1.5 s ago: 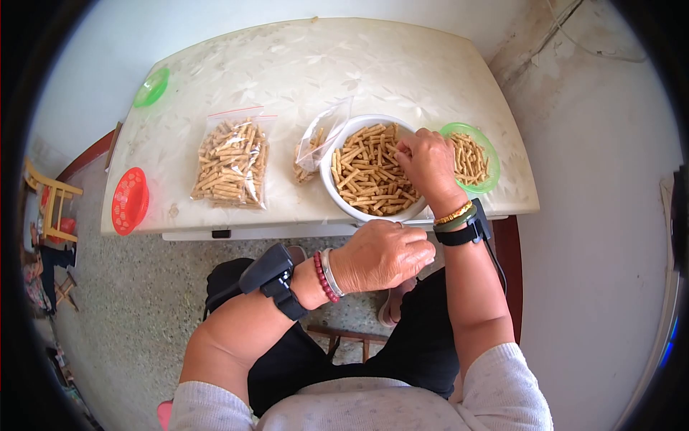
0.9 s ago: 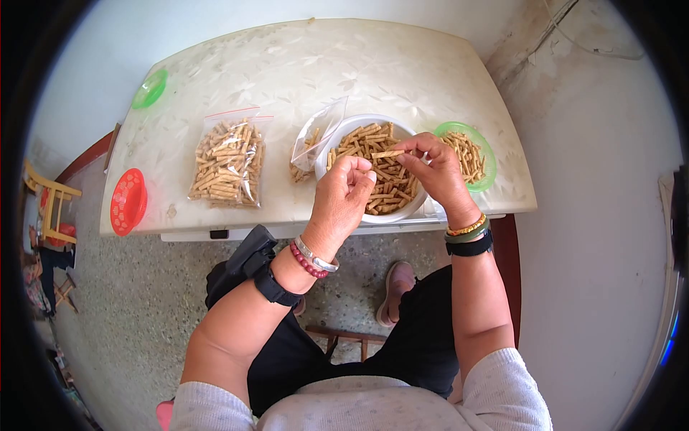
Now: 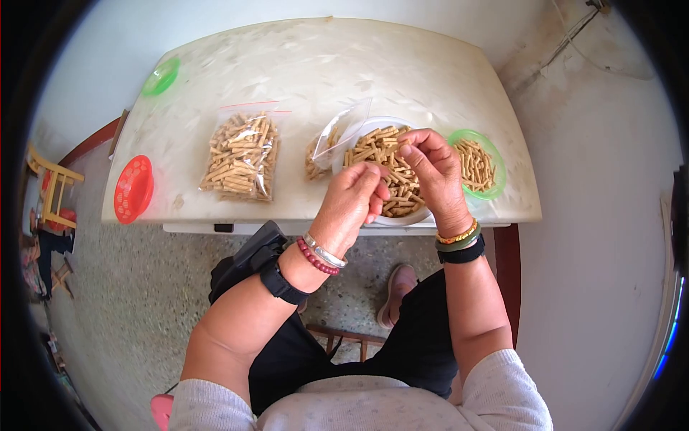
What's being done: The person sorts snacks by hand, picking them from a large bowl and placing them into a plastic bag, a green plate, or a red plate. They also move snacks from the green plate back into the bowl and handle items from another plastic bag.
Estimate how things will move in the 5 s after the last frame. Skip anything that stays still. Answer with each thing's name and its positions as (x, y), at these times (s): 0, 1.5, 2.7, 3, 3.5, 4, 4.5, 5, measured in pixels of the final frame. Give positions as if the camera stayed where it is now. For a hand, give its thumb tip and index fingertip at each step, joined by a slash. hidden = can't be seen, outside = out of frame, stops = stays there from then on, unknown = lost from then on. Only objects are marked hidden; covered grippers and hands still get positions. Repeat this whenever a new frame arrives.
tan snack stick: hidden hidden (388, 162) (397, 168) (400, 159) (417, 136) (349, 120) hidden
left hand: (380, 169)/(391, 179) (369, 165)/(375, 160) (387, 162)/(390, 158) (394, 171)/(397, 169) (395, 168)/(403, 169) (365, 141)/(362, 136) (333, 122)/(327, 122) (323, 114)/(321, 115)
right hand: (399, 150)/(398, 145) (390, 190)/(391, 185) (400, 168)/(399, 158) (404, 166)/(403, 160) (401, 165)/(399, 159) (410, 141)/(411, 142) (353, 124)/(357, 117) (386, 122)/(387, 114)

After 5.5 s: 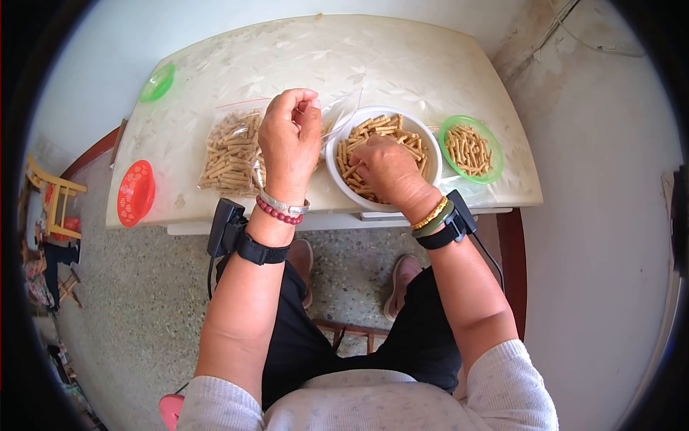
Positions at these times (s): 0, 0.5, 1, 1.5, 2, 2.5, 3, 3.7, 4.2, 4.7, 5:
partly filled clear zip bag: (331, 124) (332, 125) (332, 125) (332, 125) (332, 125) (332, 125) (332, 125) (313, 134) (324, 130) (332, 114) (321, 137)
tan snack stick: hidden (362, 142) (384, 137) (374, 135) (376, 135) (379, 136) (363, 120) hidden hidden hidden hidden
left hand: (313, 105)/(313, 98) (342, 131)/(347, 125) (378, 147)/(375, 141) (377, 144)/(379, 142) (377, 142)/(379, 136) (367, 131)/(368, 128) (292, 100)/(293, 101) (305, 103)/(306, 106) (317, 111)/(317, 111) (325, 116)/(327, 107) (357, 135)/(361, 130)
right hand: (363, 164)/(360, 162) (371, 147)/(372, 143) (383, 146)/(382, 139) (391, 147)/(389, 140) (387, 149)/(387, 147) (385, 148)/(391, 143) (377, 126)/(383, 123) (373, 118)/(373, 107) (403, 158)/(402, 156) (399, 160)/(399, 160) (397, 153)/(397, 149)

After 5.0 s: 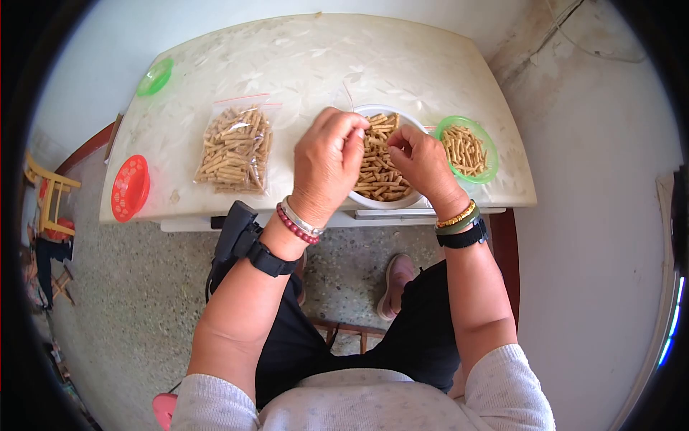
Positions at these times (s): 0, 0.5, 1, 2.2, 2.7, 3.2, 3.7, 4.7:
partly filled clear zip bag: (340, 101) (340, 101) (340, 101) (340, 101) (340, 101) (340, 101) (340, 101) (313, 132)
tan snack stick: hidden (385, 147) (375, 135) (361, 135) (365, 145) (374, 145) (381, 147) hidden
left hand: (357, 131)/(361, 126) (379, 151)/(383, 135) (368, 142)/(369, 137) (364, 143)/(369, 138) (366, 146)/(375, 143) (376, 150)/(381, 143) (374, 154)/(379, 134) (307, 101)/(305, 103)
right hand: (394, 150)/(395, 146) (394, 150)/(395, 144) (395, 177)/(394, 175) (386, 152)/(387, 149) (400, 136)/(395, 145) (419, 127)/(415, 131) (396, 140)/(396, 146) (328, 120)/(330, 118)

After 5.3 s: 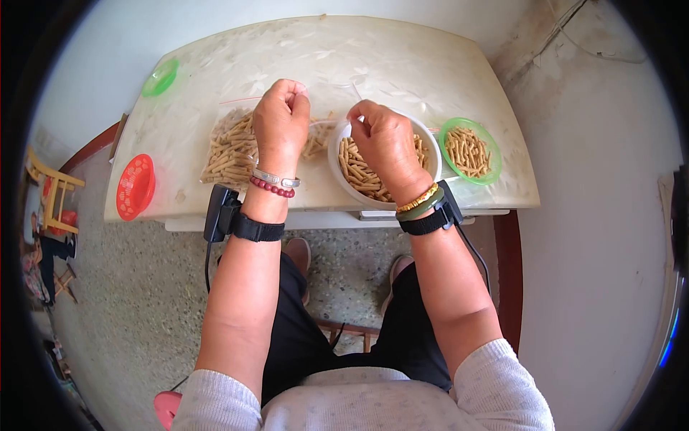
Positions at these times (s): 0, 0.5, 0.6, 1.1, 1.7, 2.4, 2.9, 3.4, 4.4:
partly filled clear zip bag: (323, 124) (330, 124) (330, 119) (330, 119) (330, 119) (331, 133) (330, 124) (347, 116) (357, 111)
tan snack stick: hidden hidden (380, 145) (393, 128) (397, 122) (344, 117) hidden hidden hidden
left hand: (303, 94)/(301, 93) (321, 109)/(312, 100) (325, 107)/(314, 96) (370, 131)/(373, 122) (379, 132)/(376, 129) (330, 112)/(327, 112) (326, 107)/(323, 108) (338, 118)/(341, 109) (376, 141)/(378, 131)
right hand: (355, 123)/(356, 119) (363, 132)/(360, 131) (377, 125)/(369, 124) (399, 130)/(398, 110) (396, 127)/(391, 119) (352, 117)/(351, 108) (405, 123)/(406, 121) (393, 161)/(397, 159) (409, 130)/(405, 130)

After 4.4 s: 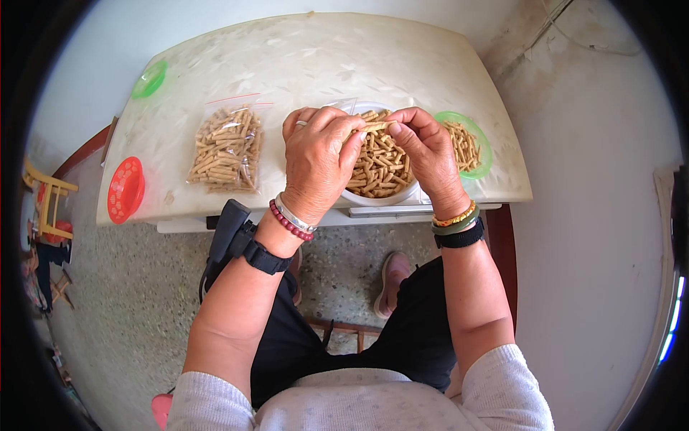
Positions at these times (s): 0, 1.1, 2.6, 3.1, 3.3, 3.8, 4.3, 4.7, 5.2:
partly filled clear zip bag: (334, 106) (319, 128) (305, 121) (308, 119) (308, 118) (316, 109) (334, 108) (337, 107) (340, 106)
tan snack stick: (374, 127) (389, 113) hidden hidden hidden hidden hidden hidden hidden
left hand: (358, 136)/(360, 126) (306, 106)/(303, 102) (298, 89)/(297, 93) (303, 99)/(300, 101) (305, 99)/(303, 100) (301, 104)/(304, 95) (324, 112)/(327, 104) (326, 111)/(328, 104) (330, 113)/(334, 107)
right hand: (392, 124)/(388, 124) (392, 113)/(384, 118) (350, 116)/(339, 100) (380, 111)/(378, 102) (385, 127)/(385, 123) (403, 151)/(400, 150) (391, 154)/(390, 155) (399, 170)/(396, 172) (387, 156)/(389, 150)

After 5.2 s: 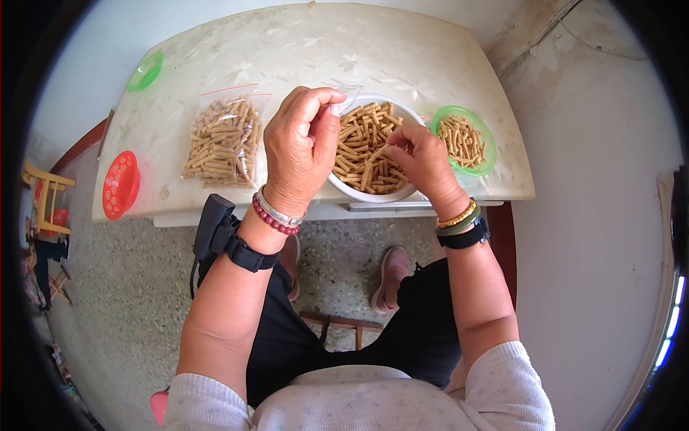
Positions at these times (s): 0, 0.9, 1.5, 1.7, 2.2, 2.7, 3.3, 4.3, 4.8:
partly filled clear zip bag: (343, 98) (317, 114) (317, 114) (317, 114) (317, 114) (317, 114) (317, 114) (305, 117) (297, 110)
tan snack stick: (378, 154) (386, 132) (385, 132) (389, 132) (386, 133) (380, 127) (359, 113) (321, 101) hidden
left hand: (332, 106)/(338, 99) (368, 138)/(369, 128) (374, 138)/(380, 142) (376, 142)/(379, 147) (378, 144)/(382, 152) (372, 136)/(380, 143) (352, 124)/(361, 128) (309, 93)/(304, 96) (288, 72)/(284, 74)
right hand: (391, 151)/(393, 145) (395, 134)/(398, 128) (406, 130)/(404, 120) (402, 133)/(404, 122) (407, 124)/(406, 129) (403, 123)/(385, 122) (402, 116)/(392, 124) (329, 99)/(328, 93) (339, 99)/(328, 93)

